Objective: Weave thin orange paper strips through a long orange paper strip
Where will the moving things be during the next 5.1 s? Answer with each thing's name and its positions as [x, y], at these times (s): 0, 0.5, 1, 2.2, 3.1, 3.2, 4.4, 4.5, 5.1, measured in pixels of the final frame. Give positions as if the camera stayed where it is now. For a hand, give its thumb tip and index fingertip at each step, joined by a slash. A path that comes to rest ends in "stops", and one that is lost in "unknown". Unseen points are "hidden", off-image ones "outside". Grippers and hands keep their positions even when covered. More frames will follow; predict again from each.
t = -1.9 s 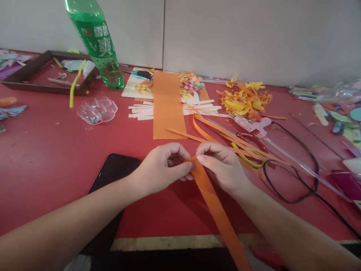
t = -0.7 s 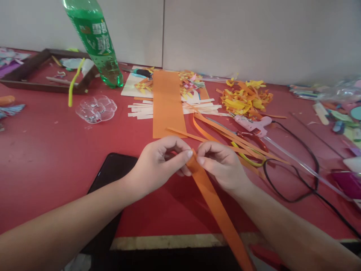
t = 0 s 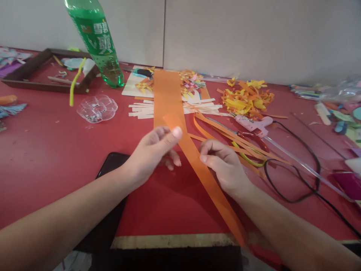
long orange paper strip: [204, 176] [199, 171] [184, 151] [193, 190] [207, 196] [211, 192] [208, 206] stops
left hand: [186, 129]/[180, 139] [196, 148]/[190, 154] [200, 156]/[190, 158] [208, 186]/[196, 184] [192, 149]/[187, 137] [191, 150]/[182, 130] [196, 157]/[192, 162] [195, 158]/[192, 162] [192, 151]/[188, 158]
right hand: [200, 156]/[204, 160] [197, 158]/[204, 162] [197, 159]/[203, 163] [198, 149]/[199, 161] [195, 155]/[194, 163] [197, 153]/[200, 158] [194, 154]/[196, 159] [194, 154]/[196, 158] [195, 154]/[199, 160]

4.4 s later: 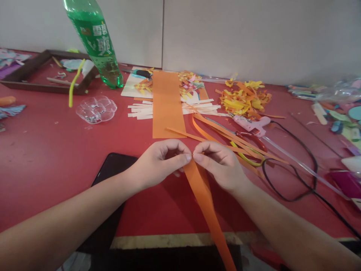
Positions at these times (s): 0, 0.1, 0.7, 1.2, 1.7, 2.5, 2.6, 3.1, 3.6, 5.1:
long orange paper strip: [207, 205] [207, 205] [206, 205] [206, 204] [208, 199] [202, 199] [201, 194] [204, 191] [200, 187] [194, 173]
left hand: [195, 157]/[191, 162] [194, 158]/[191, 162] [191, 151]/[186, 158] [191, 150]/[186, 159] [192, 146]/[187, 157] [194, 148]/[187, 161] [191, 145]/[184, 158] [193, 148]/[187, 159] [193, 152]/[188, 158] [195, 153]/[194, 159]
right hand: [192, 154]/[195, 159] [193, 154]/[195, 158] [194, 154]/[198, 159] [194, 153]/[198, 159] [195, 153]/[198, 156] [199, 148]/[200, 153] [197, 151]/[199, 155] [198, 147]/[204, 154] [197, 151]/[202, 158] [196, 154]/[198, 160]

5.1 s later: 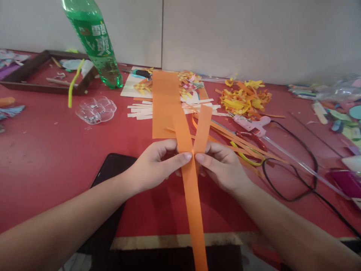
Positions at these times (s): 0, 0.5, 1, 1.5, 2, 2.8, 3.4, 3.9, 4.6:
long orange paper strip: [193, 173] [200, 167] [199, 163] [197, 159] [198, 161] [199, 156] [198, 150] [201, 143] [199, 141]
left hand: [195, 153]/[194, 159] [195, 152]/[193, 164] [192, 151]/[193, 157] [194, 154]/[197, 160] [193, 150]/[196, 150] [195, 153]/[197, 155] [197, 158]/[201, 159] [199, 161]/[195, 173] [196, 157]/[193, 167]
right hand: [195, 155]/[198, 160] [198, 147]/[202, 155] [196, 151]/[195, 156] [200, 150]/[199, 159] [194, 153]/[199, 159] [196, 153]/[193, 157] [196, 154]/[197, 161] [197, 151]/[200, 159] [198, 151]/[200, 160]

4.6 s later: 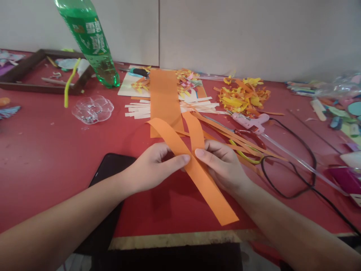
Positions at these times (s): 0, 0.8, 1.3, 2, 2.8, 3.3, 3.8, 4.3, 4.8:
long orange paper strip: [197, 139] [196, 139] [199, 139] [196, 134] [195, 132] [201, 127] [192, 127] [208, 121] [189, 165]
narrow orange paper strip: [178, 147] [180, 139] [177, 137] [178, 136] [178, 136] [180, 135] [176, 130] [170, 139] [172, 153]
left hand: [193, 155]/[191, 165] [193, 152]/[199, 149] [187, 147]/[190, 152] [193, 152]/[196, 152] [195, 160]/[203, 156] [197, 163]/[194, 175] [194, 156]/[194, 167] [177, 138]/[169, 185] [163, 122]/[152, 105]
right hand: [196, 150]/[198, 158] [193, 154]/[196, 160] [196, 149]/[199, 157] [194, 152]/[194, 157] [193, 153]/[192, 159] [197, 148]/[197, 157] [193, 152]/[198, 163] [214, 146]/[218, 159] [206, 181]/[221, 185]

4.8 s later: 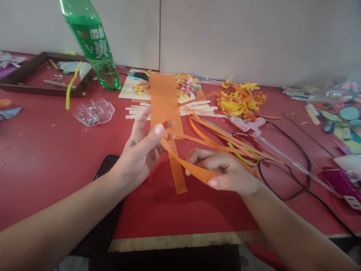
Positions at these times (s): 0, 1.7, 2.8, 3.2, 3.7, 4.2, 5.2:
long orange paper strip: [189, 167] [212, 149] [214, 160] [213, 163] [210, 163] [212, 164] [210, 145]
left hand: [164, 125]/[153, 108] [183, 154]/[177, 152] [184, 160]/[184, 157] [187, 161]/[187, 157] [182, 165]/[183, 154] [185, 162]/[184, 158] [183, 150]/[181, 146]
right hand: [205, 182]/[219, 186] [208, 147]/[207, 146] [191, 157]/[188, 158] [188, 162]/[186, 159] [187, 163]/[186, 158] [188, 160]/[186, 160] [196, 167]/[195, 171]

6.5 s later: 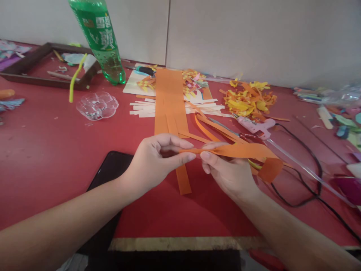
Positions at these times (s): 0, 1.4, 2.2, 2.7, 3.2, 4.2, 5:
long orange paper strip: [231, 151] [228, 152] [226, 148] [234, 139] [240, 137] [237, 133] [235, 132]
left hand: [196, 155]/[190, 149] [189, 161]/[192, 152] [196, 155]/[194, 155] [196, 155]/[194, 156] [196, 156]/[193, 157] [195, 160]/[191, 164] [196, 166]/[194, 171]
right hand: [202, 153]/[203, 151] [195, 159]/[197, 159] [195, 156]/[195, 158] [199, 151]/[202, 155] [202, 152]/[202, 154] [202, 152]/[206, 155] [200, 152]/[201, 158]

